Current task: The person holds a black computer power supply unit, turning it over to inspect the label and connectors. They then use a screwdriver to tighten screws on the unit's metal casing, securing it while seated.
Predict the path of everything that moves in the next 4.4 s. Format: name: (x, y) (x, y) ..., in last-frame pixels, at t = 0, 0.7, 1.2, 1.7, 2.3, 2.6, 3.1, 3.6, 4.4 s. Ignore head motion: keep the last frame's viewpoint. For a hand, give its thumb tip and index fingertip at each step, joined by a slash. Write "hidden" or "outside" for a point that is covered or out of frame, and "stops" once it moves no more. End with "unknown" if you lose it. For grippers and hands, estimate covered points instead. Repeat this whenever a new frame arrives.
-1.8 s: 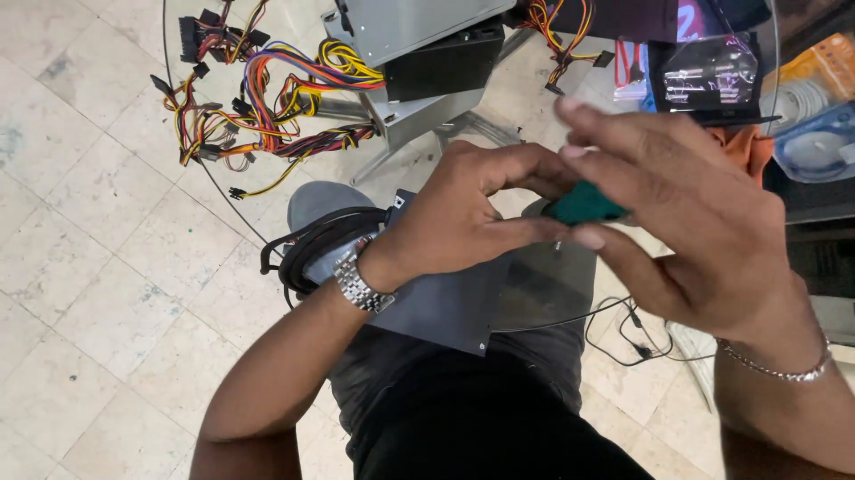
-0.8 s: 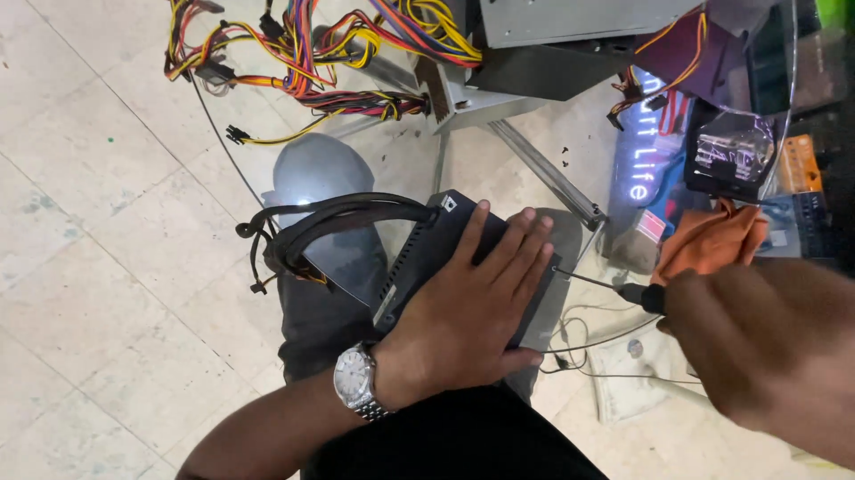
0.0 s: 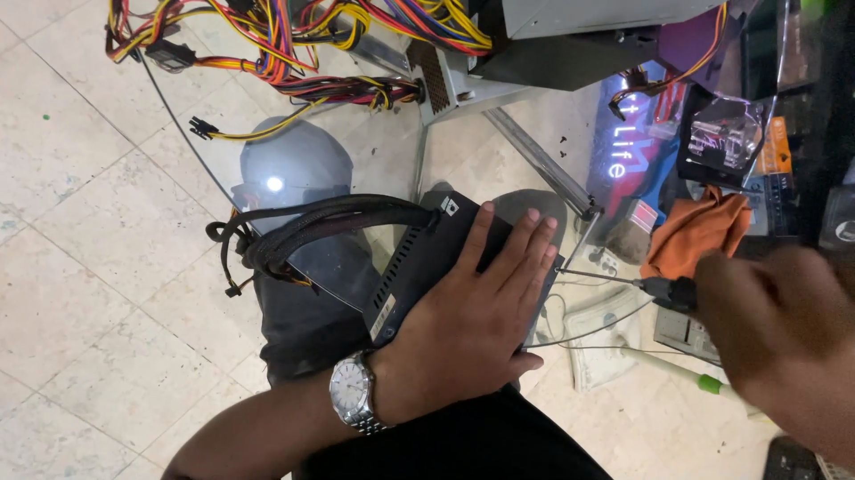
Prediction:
black power supply unit with cables: (457, 280) (457, 281) (457, 283) (459, 285) (459, 285) (459, 286) (461, 287) (465, 289) (521, 275)
green-handled screwdriver: (672, 292) (664, 296) (655, 301) (658, 315) (668, 302) (658, 289) (662, 290) (689, 296) (665, 193)
small casing screw: (558, 269) (559, 271) (559, 272) (562, 275) (559, 271) (561, 274) (560, 270) (572, 143) (572, 143)
left hand: (538, 364)/(555, 250) (541, 364)/(557, 251) (541, 365)/(555, 253) (546, 368)/(557, 252) (547, 367)/(560, 254) (549, 370)/(559, 255) (548, 371)/(559, 256) (545, 372)/(562, 261) (548, 352)/(529, 296)
right hand: (710, 279)/(763, 341) (714, 328)/(699, 306) (676, 314)/(702, 277) (651, 354)/(710, 324) (663, 326)/(698, 276) (664, 292)/(714, 295) (666, 301)/(719, 286) (691, 320)/(731, 318) (660, 197)/(671, 188)

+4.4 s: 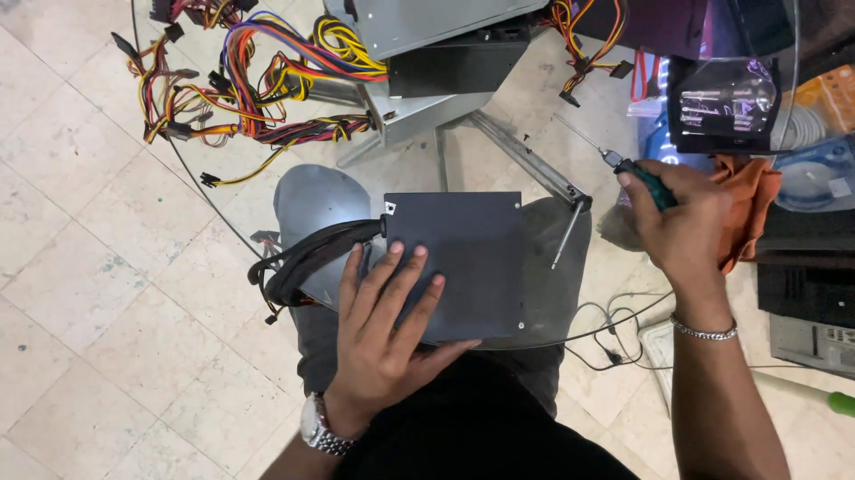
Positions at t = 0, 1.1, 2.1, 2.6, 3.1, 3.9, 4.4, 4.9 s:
black power supply unit with cables: (452, 265) (454, 221) (454, 221) (454, 221) (452, 223) (451, 215) (453, 215) (447, 220)
green-handled screwdriver: (631, 171) (621, 361) (572, 383) (562, 381) (577, 358) (554, 320) (547, 320) (435, 328)
small casing screw: hidden (488, 321) (420, 354) (416, 354) (447, 315) (427, 298) (428, 296) hidden
left hand: (483, 336)/(442, 280) (489, 332)/(492, 317) (420, 361)/(420, 353) (415, 364)/(418, 352) (422, 320)/(421, 284) (416, 287)/(436, 283) (418, 288)/(434, 281) (407, 295)/(407, 301)
right hand: (624, 175)/(637, 165) (621, 377)/(632, 349) (572, 398)/(582, 375) (561, 396)/(576, 373) (590, 403)/(587, 356) (588, 364)/(550, 317) (588, 367)/(537, 326) (456, 373)/(448, 329)

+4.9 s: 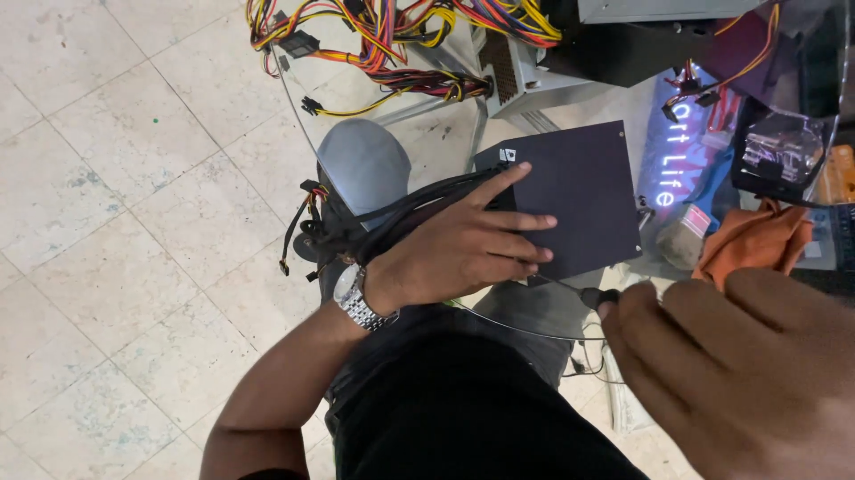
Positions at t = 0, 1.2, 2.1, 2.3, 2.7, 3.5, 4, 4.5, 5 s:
green-handled screwdriver: (605, 301) (603, 292) (616, 295) (609, 292) (633, 302) (669, 325) (673, 307) (664, 305) (666, 323)
left hand: (539, 268)/(533, 274) (528, 274)/(529, 281) (536, 274)/(537, 278) (569, 339)/(588, 275) (617, 331)/(621, 308) (635, 328)/(642, 317) (636, 348)/(689, 286) (641, 359)/(689, 292) (657, 348)/(672, 325)
right hand: (626, 347)/(626, 304) (633, 349)/(628, 277) (618, 315)/(664, 272) (674, 329)/(631, 274) (661, 346)/(626, 271) (699, 370)/(726, 350) (660, 332)/(755, 293) (642, 329)/(743, 299) (657, 354)/(745, 312)

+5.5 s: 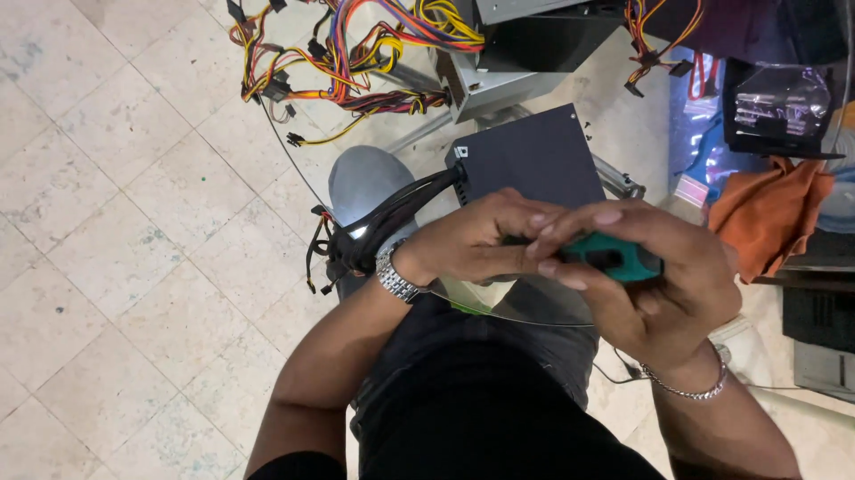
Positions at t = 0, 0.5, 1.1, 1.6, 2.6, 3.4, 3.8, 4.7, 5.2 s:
black power supply unit with cables: (526, 180) (526, 180) (516, 186) (498, 208) (528, 222) (518, 200) (510, 206) (537, 176) (534, 178)
green-handled screwdriver: (581, 249) (602, 252) (558, 292) (580, 291) (599, 304) (645, 247) (650, 219) (671, 203) (693, 284)
left hand: (550, 263)/(530, 263) (537, 267)/(557, 205) (450, 198)/(449, 174) (459, 306)/(452, 266) (485, 327)/(480, 289) (501, 247)/(507, 204) (503, 249)/(496, 216) (530, 228)/(520, 201) (643, 284)/(659, 268)
right hand: (564, 262)/(605, 219) (577, 278)/(649, 205) (493, 303)/(558, 238) (554, 288)/(563, 227) (578, 296)/(585, 242) (640, 254)/(650, 217) (637, 210)/(654, 186) (643, 189)/(655, 172) (635, 285)/(654, 272)

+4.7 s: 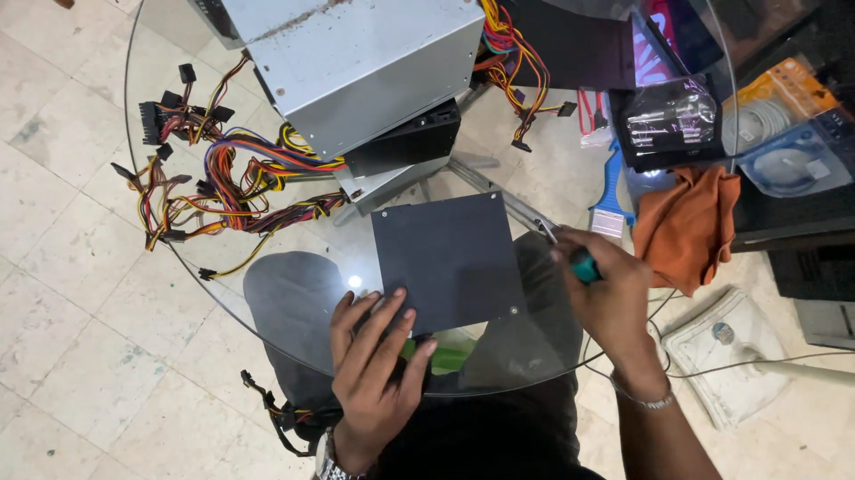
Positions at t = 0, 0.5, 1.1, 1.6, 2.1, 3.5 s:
green-handled screwdriver: (580, 263) (598, 366) (678, 425) (604, 414) (564, 403) (413, 355)
small casing screw: hidden hidden (452, 421) (443, 412) (411, 394) (369, 360)
left hand: (431, 338)/(415, 313) (532, 395)/(533, 387) (448, 429)/(452, 420) (440, 418)/(443, 407) (412, 392)/(405, 390) (398, 349)/(386, 345)
right hand: (552, 253)/(558, 235) (545, 375)/(562, 356) (777, 475)/(661, 355) (680, 459)/(711, 365) (614, 436)/(599, 376) (439, 366)/(437, 293)

